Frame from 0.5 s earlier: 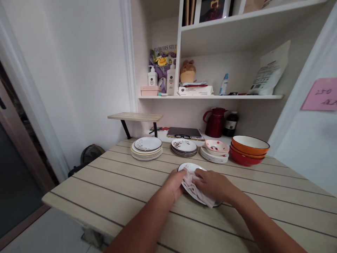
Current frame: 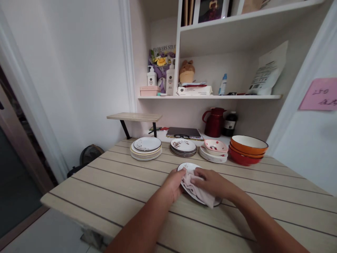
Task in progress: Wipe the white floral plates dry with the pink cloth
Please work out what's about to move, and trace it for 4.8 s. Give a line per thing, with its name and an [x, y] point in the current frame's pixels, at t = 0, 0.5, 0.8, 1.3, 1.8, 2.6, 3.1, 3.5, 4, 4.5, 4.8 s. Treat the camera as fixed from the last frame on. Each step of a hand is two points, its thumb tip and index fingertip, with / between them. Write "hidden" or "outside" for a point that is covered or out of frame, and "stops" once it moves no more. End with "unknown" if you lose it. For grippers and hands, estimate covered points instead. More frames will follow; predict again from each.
pink cloth: [196, 188] [204, 194] [196, 185] [203, 192] [198, 184] [197, 183] [196, 189] [199, 185] [196, 189] [198, 188] [199, 192]
right hand: [194, 181]/[197, 183] [203, 189]/[208, 190] [195, 178]/[196, 176] [201, 186]/[204, 187] [198, 177]/[200, 177] [197, 177]/[198, 175] [195, 182]/[197, 183] [199, 178]/[202, 180] [194, 181]/[196, 182] [198, 181]/[199, 181] [199, 186]/[201, 188]

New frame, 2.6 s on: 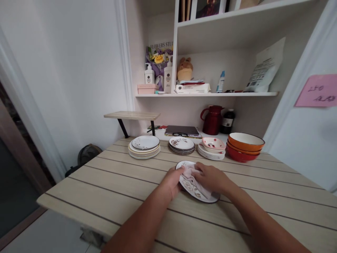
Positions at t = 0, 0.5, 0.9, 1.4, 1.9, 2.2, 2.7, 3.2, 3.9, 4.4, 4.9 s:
white floral plate: [197, 182] [197, 183] [197, 182] [197, 183] [197, 183] [196, 182] [196, 182] [196, 182] [196, 181] [194, 181] [192, 176]
pink cloth: [195, 180] [194, 186] [197, 182] [194, 186] [196, 186] [197, 189] [193, 184] [197, 187] [194, 180] [190, 180] [191, 173]
right hand: [195, 174]/[196, 172] [193, 179]/[195, 181] [197, 176]/[200, 178] [192, 179]/[194, 179] [196, 178]/[197, 179] [197, 184]/[199, 185] [192, 176]/[193, 175] [195, 182]/[197, 183] [195, 174]/[197, 174] [192, 179]/[191, 172] [210, 154]/[211, 150]

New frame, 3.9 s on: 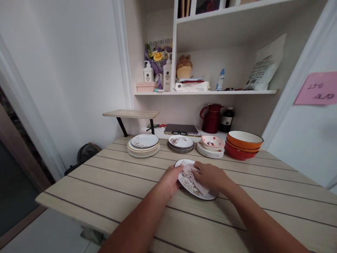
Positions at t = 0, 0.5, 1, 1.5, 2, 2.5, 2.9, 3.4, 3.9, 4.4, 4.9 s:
white floral plate: [195, 179] [193, 179] [191, 174] [187, 170] [189, 181] [189, 170] [188, 168] [186, 172] [182, 174] [187, 167] [188, 168]
pink cloth: [193, 179] [189, 178] [190, 171] [185, 171] [186, 182] [186, 171] [188, 168] [188, 166] [183, 167] [184, 164] [192, 175]
left hand: [186, 165]/[188, 164] [184, 165]/[188, 165] [181, 164]/[185, 163] [177, 160]/[183, 160] [180, 165]/[184, 168] [173, 156]/[168, 149] [189, 173]/[193, 160] [196, 178]/[209, 173] [195, 173]/[202, 169] [191, 169]/[196, 159] [192, 175]/[205, 165]
right hand: [194, 172]/[196, 172] [191, 177]/[190, 170] [210, 152]/[210, 148] [196, 156]/[188, 159] [200, 171]/[190, 170] [198, 160]/[187, 161] [201, 158]/[189, 158] [202, 158]/[189, 159] [197, 159]/[184, 160] [205, 156]/[190, 155] [205, 157]/[191, 156]

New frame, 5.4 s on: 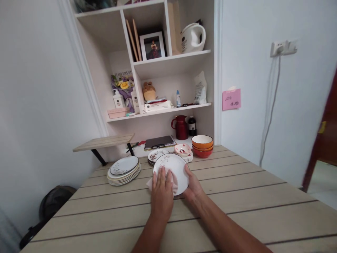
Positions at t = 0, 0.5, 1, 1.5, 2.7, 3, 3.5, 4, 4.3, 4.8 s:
white floral plate: [172, 175] [165, 184] [174, 174] [169, 179] [169, 179] [165, 179] [171, 183] [171, 174] [164, 176] [172, 186]
pink cloth: [164, 183] [161, 181] [168, 185] [159, 182] [158, 188] [154, 184] [157, 185] [160, 184] [152, 184] [158, 189]
left hand: [167, 183]/[169, 171] [159, 180]/[163, 167] [170, 186]/[175, 174] [156, 179]/[153, 167] [156, 176]/[156, 175] [152, 174]/[149, 170] [157, 176]/[154, 170] [160, 175]/[155, 170] [151, 175]/[146, 169] [159, 178]/[157, 170]
right hand: [183, 164]/[170, 165] [176, 169]/[164, 170] [185, 165]/[173, 165] [179, 168]/[169, 169] [174, 171]/[170, 170] [171, 175]/[172, 164] [175, 170]/[176, 167] [179, 169]/[175, 168] [172, 174]/[171, 166] [174, 172]/[175, 168]

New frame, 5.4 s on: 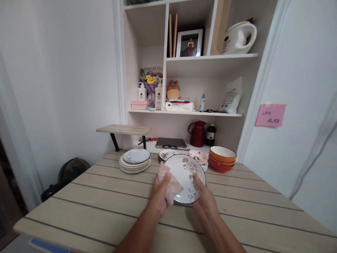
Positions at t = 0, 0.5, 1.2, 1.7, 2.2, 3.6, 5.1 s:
white floral plate: [184, 179] [181, 179] [178, 183] [176, 190] [176, 187] stops
pink cloth: [170, 183] [166, 182] [164, 183] [173, 180] [185, 189] [177, 185] [173, 180]
left hand: [171, 175]/[170, 168] [169, 175]/[165, 167] [164, 174]/[160, 168] [170, 187]/[175, 170] [179, 194]/[185, 188] [170, 188]/[177, 181] [169, 189]/[172, 176]
right hand: [194, 175]/[194, 170] [190, 176]/[188, 167] [187, 178]/[181, 177] [182, 182]/[176, 180] [188, 179]/[177, 177] [188, 177]/[179, 177] [188, 178]/[181, 177]

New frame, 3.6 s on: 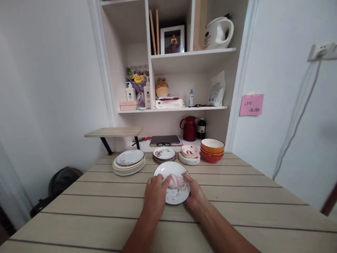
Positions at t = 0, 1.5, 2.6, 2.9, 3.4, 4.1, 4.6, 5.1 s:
white floral plate: [172, 183] [173, 183] [173, 183] [174, 180] [167, 189] [166, 193] [176, 180] [170, 185]
pink cloth: [172, 181] [168, 177] [171, 177] [182, 186] [162, 174] [164, 175] [177, 187] [161, 175]
left hand: [164, 185]/[171, 178] [164, 186]/[166, 173] [169, 187]/[170, 171] [174, 192]/[181, 182] [157, 180]/[161, 170] [160, 181]/[165, 172] [171, 188]/[177, 180] [155, 181]/[160, 172]
right hand: [181, 172]/[173, 174] [181, 173]/[175, 173] [181, 172]/[174, 173] [185, 170]/[178, 172] [176, 174]/[168, 176] [172, 176]/[166, 178] [185, 171]/[178, 171] [179, 174]/[172, 175]

